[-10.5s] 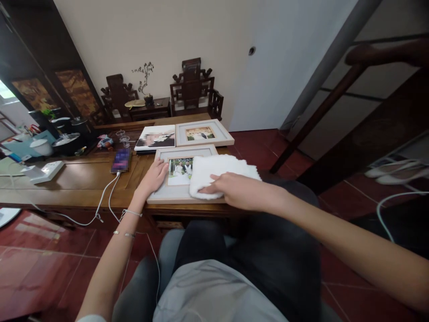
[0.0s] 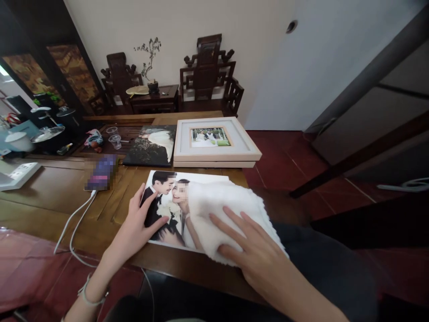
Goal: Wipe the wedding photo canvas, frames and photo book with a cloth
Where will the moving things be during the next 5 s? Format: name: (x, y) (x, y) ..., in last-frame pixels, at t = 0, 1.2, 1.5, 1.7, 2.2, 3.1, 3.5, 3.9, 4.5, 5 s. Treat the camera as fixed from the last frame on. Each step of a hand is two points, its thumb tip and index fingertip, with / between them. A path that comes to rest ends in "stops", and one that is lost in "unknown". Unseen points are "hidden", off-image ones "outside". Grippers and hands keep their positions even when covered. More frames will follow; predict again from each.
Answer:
white cloth: (231, 219) (221, 196) (233, 263) (217, 200) (233, 263) (208, 243) (198, 192) (205, 229) (205, 244) (185, 201)
left hand: (164, 218)/(160, 194) (160, 213)/(160, 194) (155, 210)/(160, 193) (155, 210)/(160, 193) (155, 208)/(158, 190) (153, 208)/(158, 191) (153, 207)/(158, 190) (153, 208)/(158, 191) (152, 207)/(158, 191) (145, 206)/(152, 187)
right hand: (237, 245)/(216, 248) (242, 222)/(207, 212) (263, 306)/(217, 303) (238, 228)/(202, 216) (254, 302)/(213, 298) (219, 277)/(184, 276) (196, 218)/(173, 209) (222, 268)/(186, 265) (225, 287)/(186, 285) (187, 231)/(165, 222)

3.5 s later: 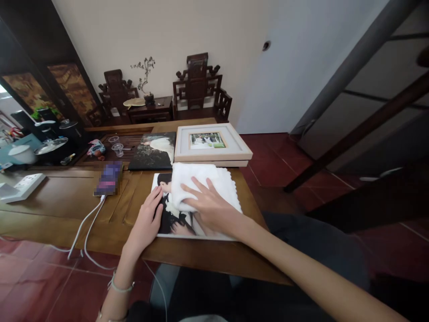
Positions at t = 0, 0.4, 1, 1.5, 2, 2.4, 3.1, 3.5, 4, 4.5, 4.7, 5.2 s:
white cloth: (204, 188) (214, 219) (215, 232) (193, 196) (229, 219) (180, 178) (228, 218) (217, 188) (237, 253) (218, 177) (223, 198) (214, 201)
right hand: (204, 211)/(181, 206) (233, 252)/(199, 253) (237, 267)/(201, 271) (198, 223)/(176, 217) (252, 255)/(211, 244) (177, 190)/(161, 186) (249, 256)/(211, 242) (229, 210)/(203, 205) (266, 302)/(224, 287) (224, 191)/(203, 185) (230, 220)/(204, 212) (226, 223)/(200, 217)

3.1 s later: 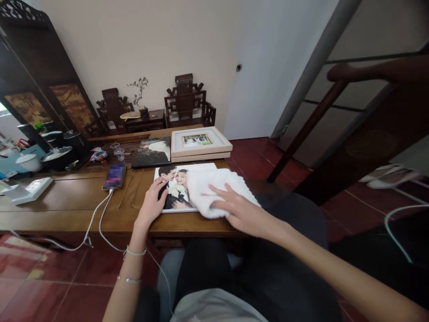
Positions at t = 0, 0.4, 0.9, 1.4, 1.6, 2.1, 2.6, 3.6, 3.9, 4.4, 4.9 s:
white cloth: (218, 190) (208, 170) (226, 211) (208, 162) (213, 176) (206, 179) (210, 197) (199, 208) (191, 177) (198, 192) (201, 173)
right hand: (235, 214)/(207, 210) (218, 185)/(198, 185) (248, 239)/(218, 237) (213, 173)/(197, 171) (219, 192)/(200, 189) (217, 194)/(197, 193) (219, 220)/(195, 216) (213, 233)/(190, 232) (194, 193)/(180, 192) (194, 212)/(183, 212) (190, 187)/(182, 184)

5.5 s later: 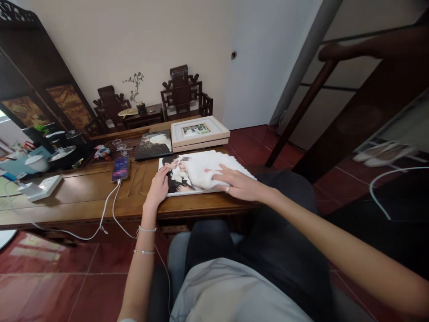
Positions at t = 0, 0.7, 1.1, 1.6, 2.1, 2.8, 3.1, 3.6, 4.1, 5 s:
white cloth: (216, 170) (197, 182) (223, 159) (205, 160) (191, 154) (214, 168) (209, 149) (218, 181) (210, 159) (202, 166)
left hand: (166, 176)/(173, 169) (162, 169)/(165, 164) (169, 173)/(170, 172) (174, 177)/(175, 174) (176, 180)/(174, 172) (173, 178)/(171, 171) (173, 178)/(173, 170) (170, 177)/(171, 168) stops
right hand: (214, 185)/(204, 186) (194, 201)/(183, 202) (216, 169)/(207, 169) (190, 167)/(184, 169) (181, 157)/(177, 157) (207, 181)/(199, 182) (201, 156)/(196, 157) (217, 199)/(210, 203) (201, 172)/(193, 172) (195, 182)/(185, 182)

